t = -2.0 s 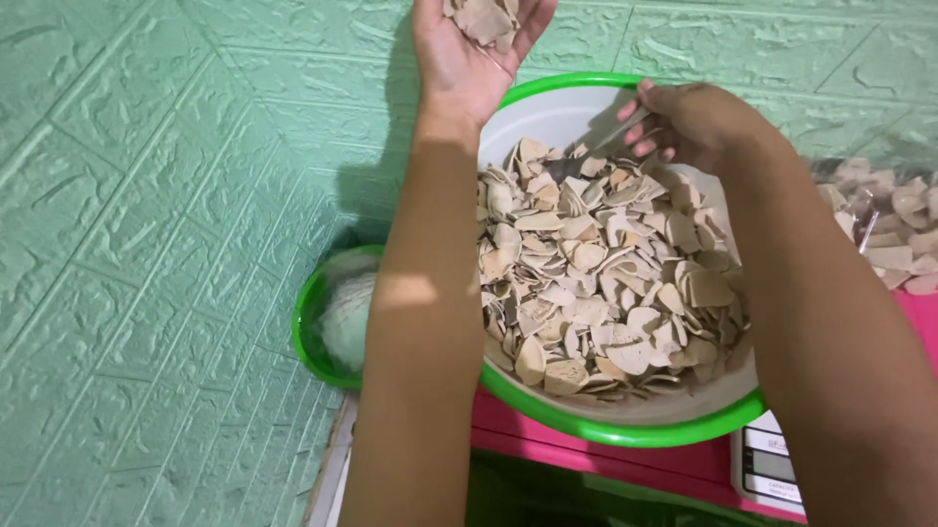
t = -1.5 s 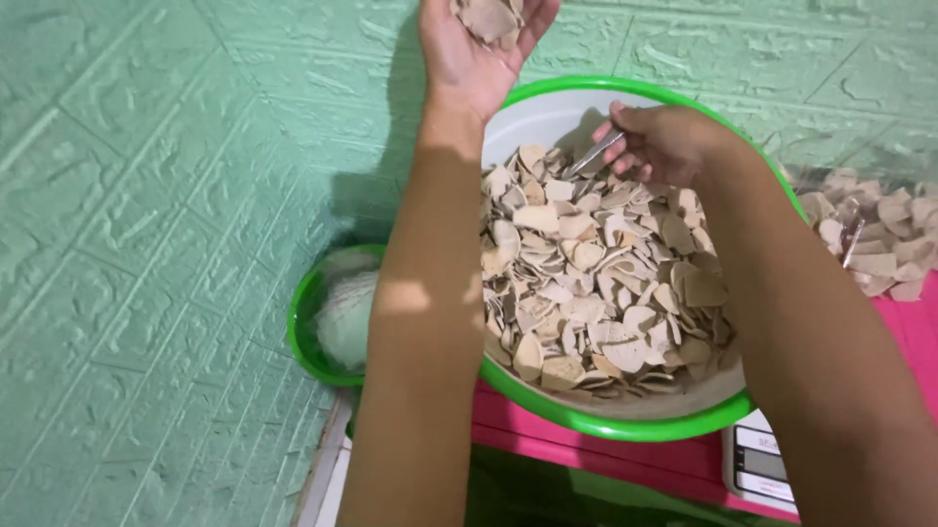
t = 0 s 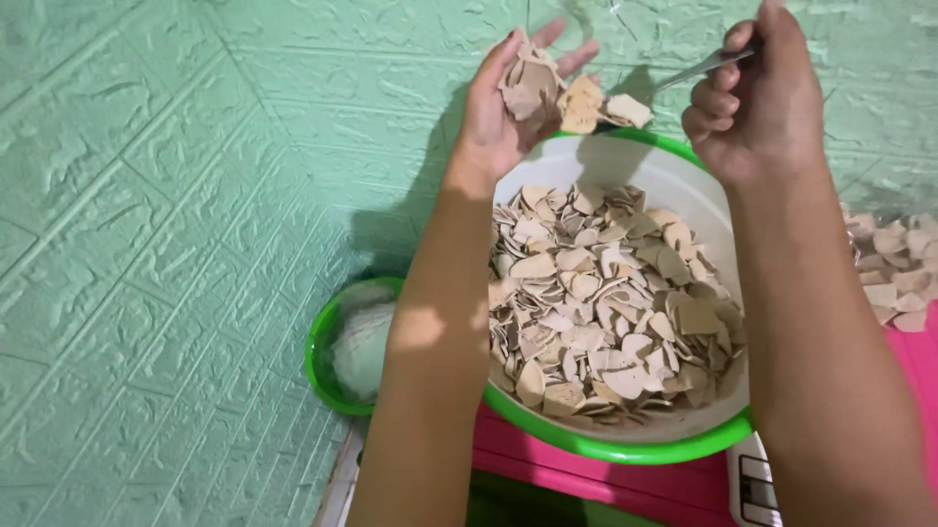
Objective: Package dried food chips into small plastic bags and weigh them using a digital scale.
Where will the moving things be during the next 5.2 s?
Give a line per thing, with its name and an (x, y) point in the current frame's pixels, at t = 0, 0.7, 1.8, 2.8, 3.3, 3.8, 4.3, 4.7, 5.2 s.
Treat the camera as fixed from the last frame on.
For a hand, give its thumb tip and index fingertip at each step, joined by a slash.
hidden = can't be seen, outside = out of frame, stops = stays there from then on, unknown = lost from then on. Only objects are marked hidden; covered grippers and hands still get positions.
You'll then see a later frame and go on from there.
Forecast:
metal spoon: (686, 73) (743, 25) (726, 31) (593, 175) (585, 193) (574, 191) (582, 173) (628, 131) (700, 82)
small clear plastic bag of chips: (533, 79) (545, 84) (511, 61) (523, 72) (527, 78) (526, 79) (521, 78) (497, 79) (522, 68)
left hand: (516, 30)/(566, 21) (530, 40)/(584, 27) (485, 27)/(528, 12) (490, 30)/(536, 21) (502, 37)/(540, 33) (500, 38)/(539, 35) (491, 38)/(529, 34) (473, 37)/(511, 29) (498, 30)/(540, 9)
right hand: (760, 2)/(740, 40) outside/(821, 23) (843, 1)/(781, 26) (619, 120)/(604, 154) (599, 148)/(587, 180) (600, 147)/(583, 174) (618, 127)/(598, 155) (674, 73)/(656, 104) (804, 8)/(760, 46)

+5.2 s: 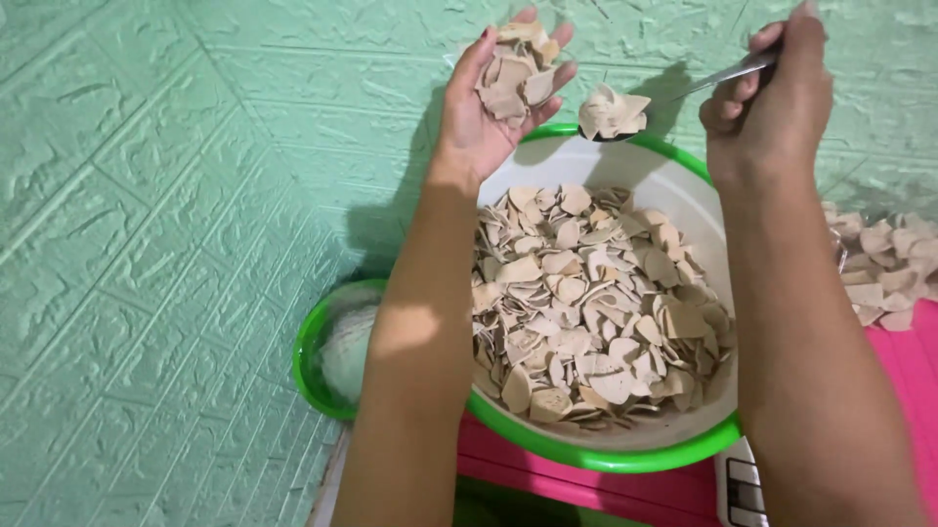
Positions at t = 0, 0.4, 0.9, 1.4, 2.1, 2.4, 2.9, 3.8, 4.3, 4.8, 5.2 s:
metal spoon: (701, 85) (724, 70) (765, 52) (709, 41) (742, 19) (693, 35) (724, 20) (675, 166) (672, 173) (713, 163) (702, 175)
small clear plastic bag of chips: (517, 70) (537, 76) (562, 97) (577, 89) (544, 68) (543, 61) (541, 62) (570, 63) (617, 80) (645, 100) (622, 130)
left hand: (493, 32)/(535, 9) (512, 40)/(555, 21) (542, 59)/(587, 49) (542, 53)/(602, 57) (501, 41)/(558, 31) (499, 37)/(552, 22) (497, 32)/(560, 15) (529, 37)/(575, 10) (577, 56)/(624, 45) (616, 130)/(609, 67) (639, 140)/(632, 106)
right hand: (808, 9)/(762, 47) (868, 5)/(814, 41) (909, 12)/(856, 41) outside/(761, 27) (874, 10)/(808, 13) (792, 26)/(740, 35) (843, 20)/(795, 27) (639, 73)/(628, 56) (644, 74)/(653, 68) (668, 80)/(676, 81) (657, 88)/(649, 88)

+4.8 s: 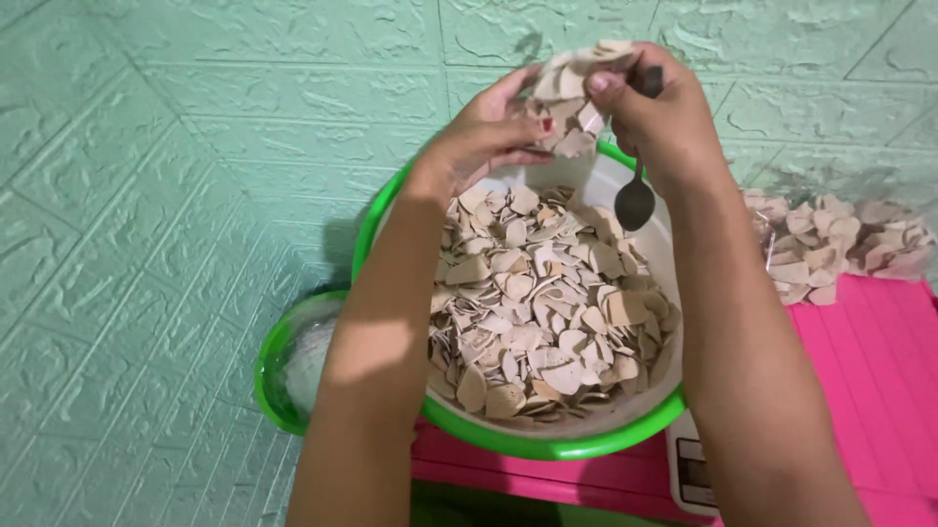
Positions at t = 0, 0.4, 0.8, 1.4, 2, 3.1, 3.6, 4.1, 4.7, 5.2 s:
metal spoon: (640, 157) (632, 168) (639, 164) (689, 114) (717, 106) (674, 150) (803, 134) outside (888, 438) outside
small clear plastic bag of chips: (575, 100) (556, 129) (559, 119) (554, 139) (571, 142) (590, 125) (734, 62) (819, 325) (760, 380) (757, 377)
left hand: (550, 130)/(543, 69) (572, 138)/(567, 106) (573, 123)/(567, 98) (565, 157)/(565, 129) (572, 165)/(578, 116) (575, 160)/(572, 113) (535, 193)/(551, 129) (532, 201)/(549, 128) stops
right hand: (591, 80)/(600, 81) (583, 87)/(576, 88) (600, 80)/(594, 82) (906, 65)/(810, 40) (901, 49)/(853, 32) (625, 72)/(627, 78) outside/(869, 68) (867, 294)/(862, 307) (830, 340)/(798, 359) (913, 355)/(867, 371)

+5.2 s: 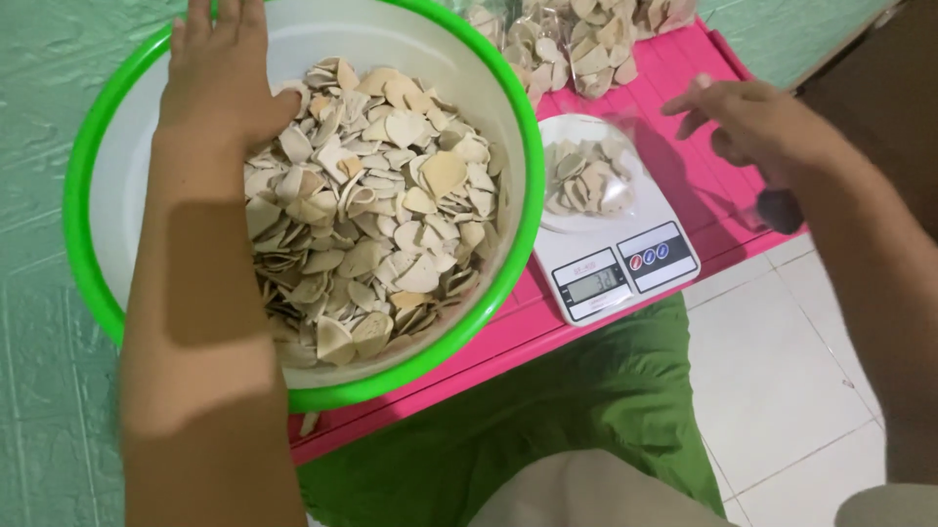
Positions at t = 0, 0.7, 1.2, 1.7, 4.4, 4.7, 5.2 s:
metal spoon: (762, 168) (764, 159) (704, 168) (805, 64) hidden (282, 58) (260, 67)
small clear plastic bag of chips: (589, 176) (589, 176) (591, 183) (690, 51) hidden hidden hidden
left hand: (297, 95)/outside (300, 96)/outside (302, 99)/outside (300, 107)/outside (229, 411)/(175, 412) (209, 404)/(200, 400) outside
right hand: (697, 91)/(670, 126) (678, 106)/(665, 132) (613, 142)/(621, 157) (740, 26)/(735, 25) (291, 18)/(254, 11) (239, 20)/(242, 27) (215, 34)/(232, 47)

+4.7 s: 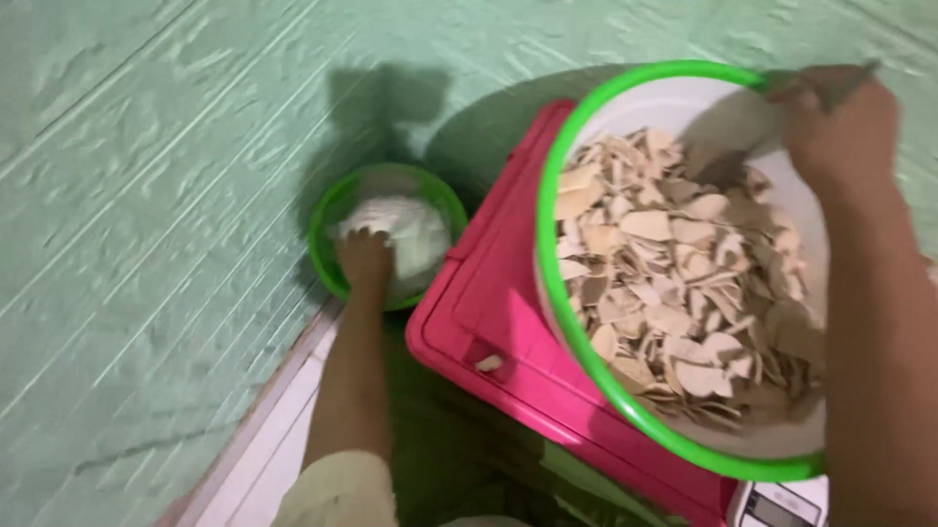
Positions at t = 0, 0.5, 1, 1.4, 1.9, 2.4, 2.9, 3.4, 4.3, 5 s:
metal spoon: (769, 135) (759, 129) (740, 138) (775, 123) (855, 117) (915, 74) (885, 107) (930, 126) (899, 85) (915, 56)
empty clear plastic bag: hidden (435, 22) (658, 12) (915, 1) (878, 29) (807, 105) (810, 132) (838, 142) (858, 63) (882, 58)
left hand: (385, 246)/(382, 236) outside unknown
right hand: (787, 94)/(768, 93) (772, 90)/(757, 101) (785, 75)/(769, 82) (810, 49)/(758, 87) outside/(875, 76) outside outside outside outside outside

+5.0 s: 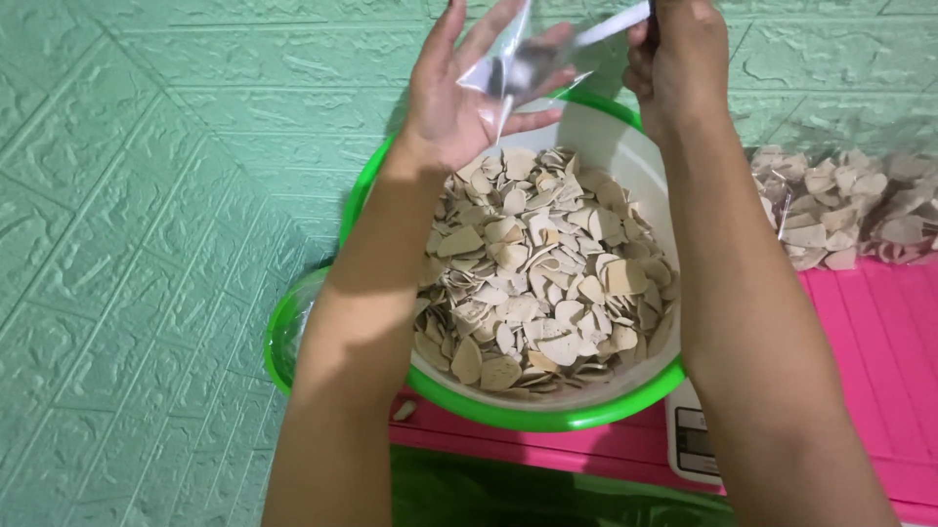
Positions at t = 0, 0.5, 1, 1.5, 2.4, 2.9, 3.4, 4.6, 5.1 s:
metal spoon: (572, 44) (557, 55) (560, 61) (562, 64) outside (563, 46) (608, 5) (562, 6) (567, 14)
empty clear plastic bag: (525, 66) (538, 64) (546, 63) (540, 66) (505, 47) (509, 52) (469, 45) (494, 62) (511, 75)
left hand: (460, 7)/outside (467, 13)/(541, 3) (463, 13)/(546, 6) (465, 15)/(550, 8) (454, 3)/outside outside outside (478, 13)/outside (487, 21)/(512, 14)
right hand: outside/(656, 16) outside/(614, 3) outside outside outside outside/(623, 5) outside outside outside

